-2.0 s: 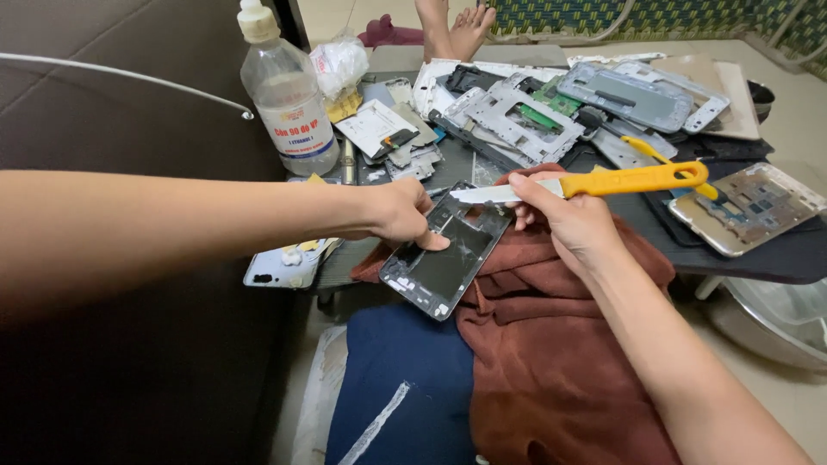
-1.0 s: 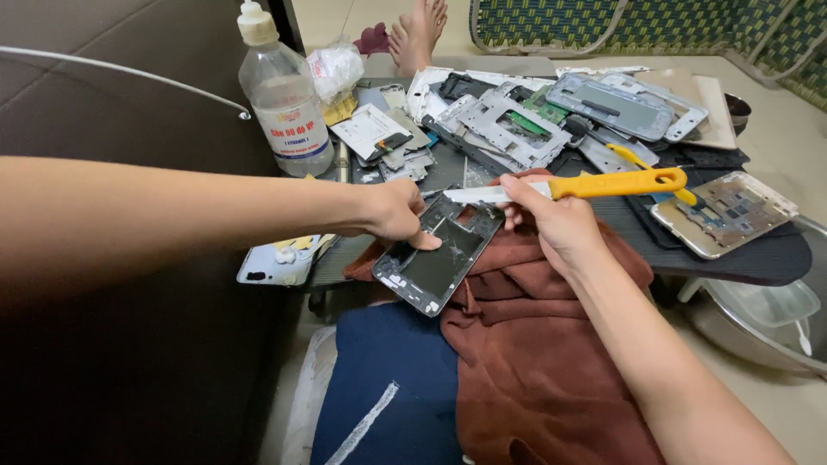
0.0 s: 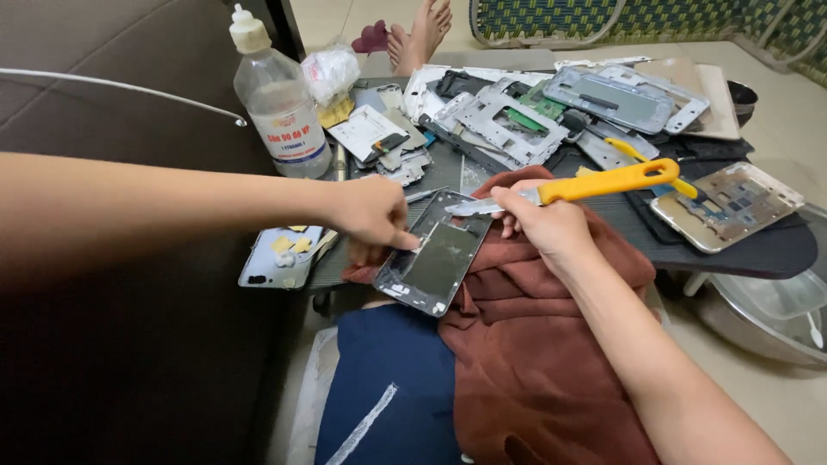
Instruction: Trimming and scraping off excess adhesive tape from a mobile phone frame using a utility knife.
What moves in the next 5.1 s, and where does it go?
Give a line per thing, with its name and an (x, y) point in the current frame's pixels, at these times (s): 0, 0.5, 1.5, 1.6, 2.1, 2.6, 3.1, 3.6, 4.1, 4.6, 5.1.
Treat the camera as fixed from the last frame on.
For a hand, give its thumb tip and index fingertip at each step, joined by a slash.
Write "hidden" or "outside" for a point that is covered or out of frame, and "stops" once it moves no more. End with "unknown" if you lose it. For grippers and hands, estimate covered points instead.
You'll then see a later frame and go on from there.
left hand: (410, 251)/(381, 253) (373, 247)/(345, 254) (331, 235)/(319, 239) (331, 236)/(318, 240) (399, 228)/(373, 241) (429, 245)/(397, 243) (426, 242)/(401, 242) (433, 247)/(407, 239) (432, 245)/(408, 241) (427, 248)/(406, 239) (412, 250)/(395, 246)

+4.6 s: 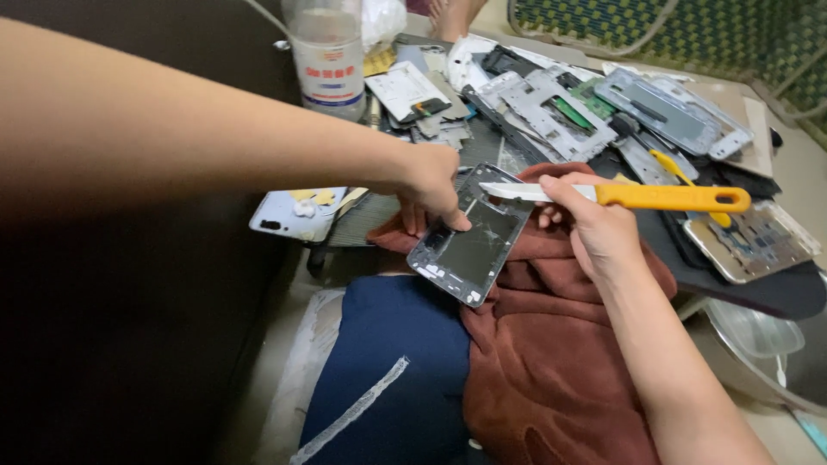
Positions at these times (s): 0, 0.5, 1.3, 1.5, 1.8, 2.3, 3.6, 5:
left hand: (458, 228)/(435, 215) (445, 227)/(424, 220) (404, 234)/(374, 222) (411, 227)/(379, 218) (423, 223)/(393, 224) (420, 231)/(389, 232) (466, 227)/(434, 222) (458, 229)/(433, 226)

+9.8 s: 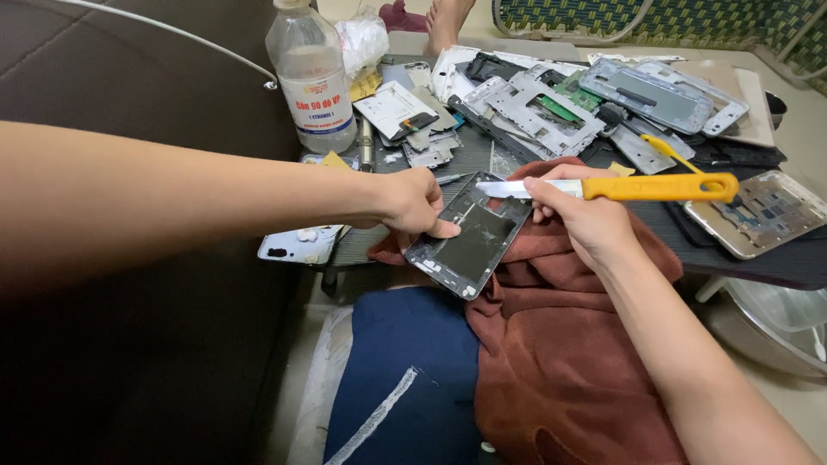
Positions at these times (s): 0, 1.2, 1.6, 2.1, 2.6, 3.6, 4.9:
black phone frame: (468, 235) (431, 216) (462, 218) (457, 223) (453, 226) (462, 224) (463, 224)
yellow-handled utility knife: (606, 189) (619, 185) (625, 186) (584, 212) (537, 241) (628, 169) (603, 184)
left hand: (452, 231)/(427, 230) (409, 194)/(401, 199) (441, 207)/(433, 209) (443, 233)/(421, 221) stops
right hand: (525, 184)/(533, 194) (549, 168)/(556, 180) (552, 168)/(556, 175) (509, 199)/(512, 195) (489, 212)/(492, 215) (570, 141)/(559, 156) (551, 166)/(553, 171)

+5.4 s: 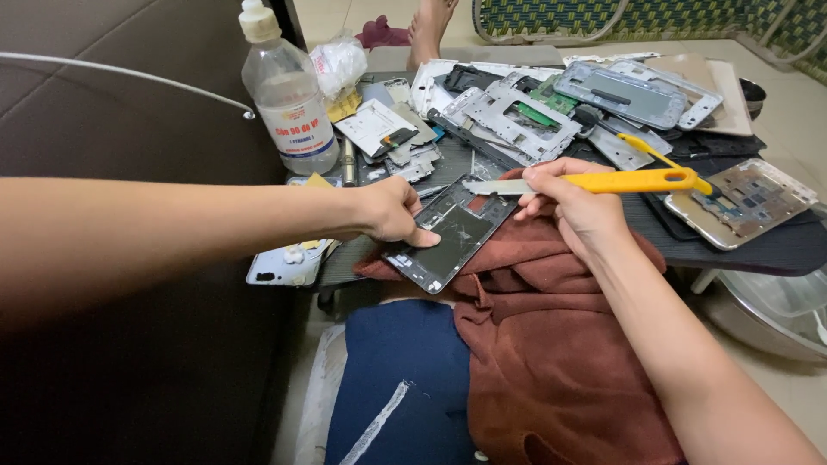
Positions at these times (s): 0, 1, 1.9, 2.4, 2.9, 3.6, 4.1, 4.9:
black phone frame: (450, 234) (448, 235) (418, 229) (451, 227) (442, 234) stops
left hand: (432, 243)/(414, 233) (431, 243)/(411, 234) (399, 223)/(386, 213) (431, 225)/(421, 225) (424, 248)/(405, 235) stops
right hand: (528, 171)/(531, 174) (530, 173)/(531, 175) (538, 171)/(537, 173) (545, 168)/(544, 169) (534, 170)/(533, 165) (520, 183)/(518, 179) (522, 183)/(519, 180) (528, 181)/(525, 178)

